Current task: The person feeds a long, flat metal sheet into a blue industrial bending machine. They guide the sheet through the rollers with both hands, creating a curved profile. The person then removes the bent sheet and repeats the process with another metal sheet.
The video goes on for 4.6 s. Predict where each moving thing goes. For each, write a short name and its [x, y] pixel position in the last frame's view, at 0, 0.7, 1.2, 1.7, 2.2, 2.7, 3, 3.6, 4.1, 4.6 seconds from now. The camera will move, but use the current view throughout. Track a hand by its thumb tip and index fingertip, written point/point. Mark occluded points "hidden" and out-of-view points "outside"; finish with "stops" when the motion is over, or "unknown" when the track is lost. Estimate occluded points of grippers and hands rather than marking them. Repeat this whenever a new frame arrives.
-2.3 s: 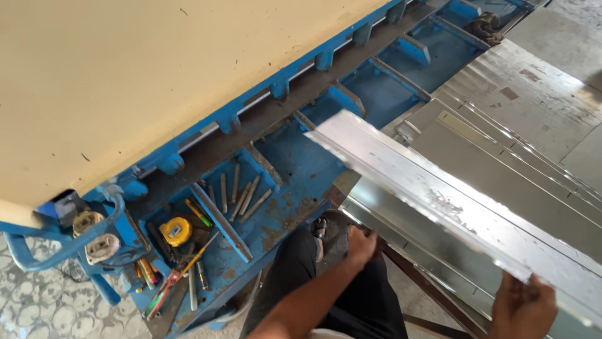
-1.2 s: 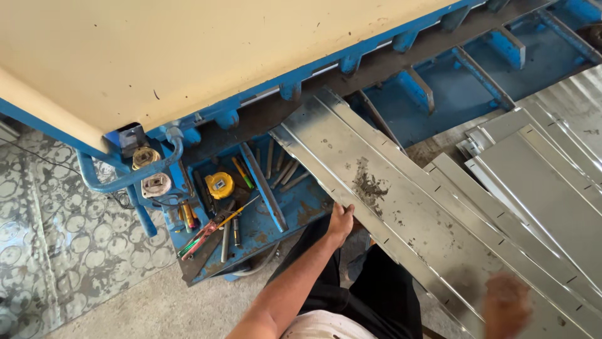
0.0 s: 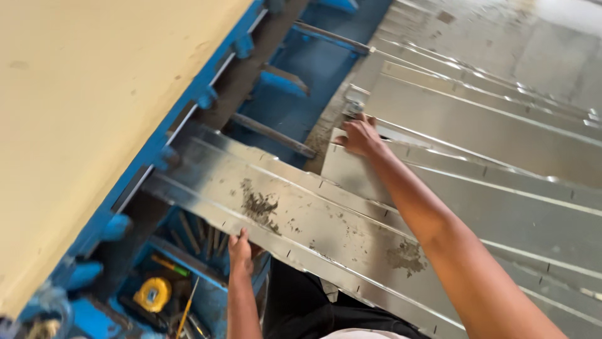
long stained metal sheet: [362, 240] [343, 233] [307, 223] [293, 207] [292, 201] [291, 203] [289, 201] [290, 202] [295, 207] [294, 201]
stack of metal sheets: [489, 193] [435, 137] [369, 148] stops
left hand: [246, 228]/[246, 222] [246, 235]/[245, 229] [222, 222]/[221, 219] [208, 198]/[215, 199] [187, 181]/[196, 181] [180, 176]/[190, 177] stops
right hand: [336, 141]/[344, 130] [378, 86]/[381, 86] [300, 180]/[296, 164] [289, 163]/[288, 151] [286, 155]/[287, 145] [284, 153]/[287, 144] [283, 153]/[286, 143] [282, 153]/[285, 143] [273, 188]/[272, 159] [287, 254]/[261, 214]

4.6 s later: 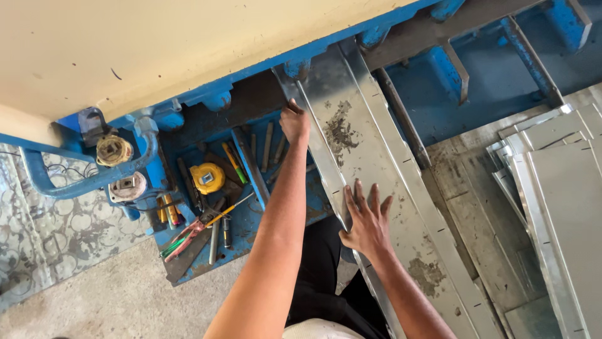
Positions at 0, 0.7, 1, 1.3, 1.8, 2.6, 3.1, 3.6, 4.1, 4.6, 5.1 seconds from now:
long stained metal sheet: [381, 193] [381, 197] [379, 203] [384, 212] [384, 205] [384, 198] stops
right hand: [344, 234]/[347, 185] [343, 235]/[346, 187] [389, 224]/[413, 206] [453, 259]/[464, 260] [459, 250]/[460, 249] stops

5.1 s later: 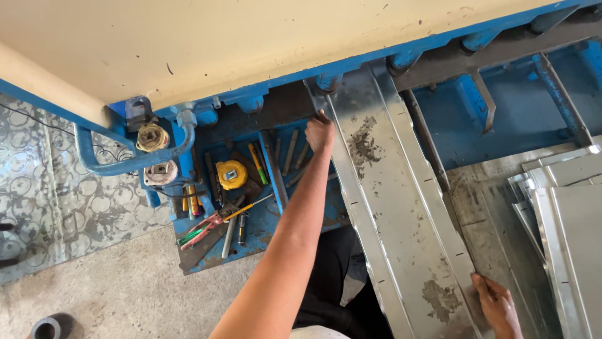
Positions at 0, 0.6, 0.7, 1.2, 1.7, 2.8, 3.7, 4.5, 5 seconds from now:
left hand: [322, 111]/[324, 123] [352, 205]/[347, 200] [345, 187]/[343, 187] [335, 146]/[334, 149] [325, 112]/[322, 127] [324, 108]/[326, 119] stops
right hand: [472, 272]/[475, 273] [465, 249]/[467, 247] [461, 234]/[463, 232] [445, 190]/[447, 190] [448, 197]/[450, 197] [446, 194]/[446, 178] stops

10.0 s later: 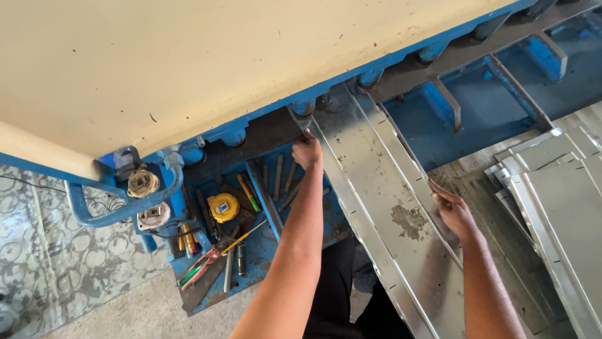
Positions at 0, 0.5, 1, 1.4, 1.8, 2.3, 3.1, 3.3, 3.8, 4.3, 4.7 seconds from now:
long stained metal sheet: [397, 217] [398, 217] [388, 211] [388, 210] [389, 199] stops
left hand: [307, 129]/[311, 139] [312, 132]/[307, 138] [328, 174]/[325, 175] [317, 142]/[316, 151] [311, 139]/[315, 146] [310, 136]/[314, 143] [308, 130]/[311, 138] stops
right hand: [434, 195]/[431, 181] [433, 196]/[431, 181] [423, 183]/[421, 169] [408, 153]/[406, 139] [403, 145]/[400, 130] [399, 141]/[397, 125] [398, 142]/[398, 130] stops

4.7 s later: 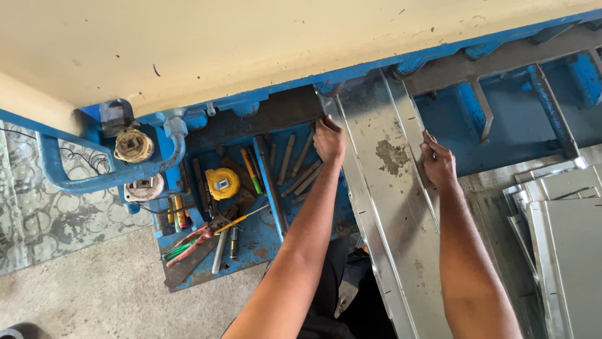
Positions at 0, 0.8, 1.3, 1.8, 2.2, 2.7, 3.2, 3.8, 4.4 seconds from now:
long stained metal sheet: [401, 207] [399, 195] [401, 210] [400, 216] [396, 203] [394, 201] [398, 214] [398, 216] [400, 211]
left hand: [329, 116]/[328, 121] [330, 115]/[328, 120] [329, 118]/[328, 126] [328, 118]/[327, 126] [327, 117]/[325, 126] [328, 118]/[324, 128] [326, 116]/[328, 131] [325, 117]/[325, 128] [358, 212]/[348, 211]

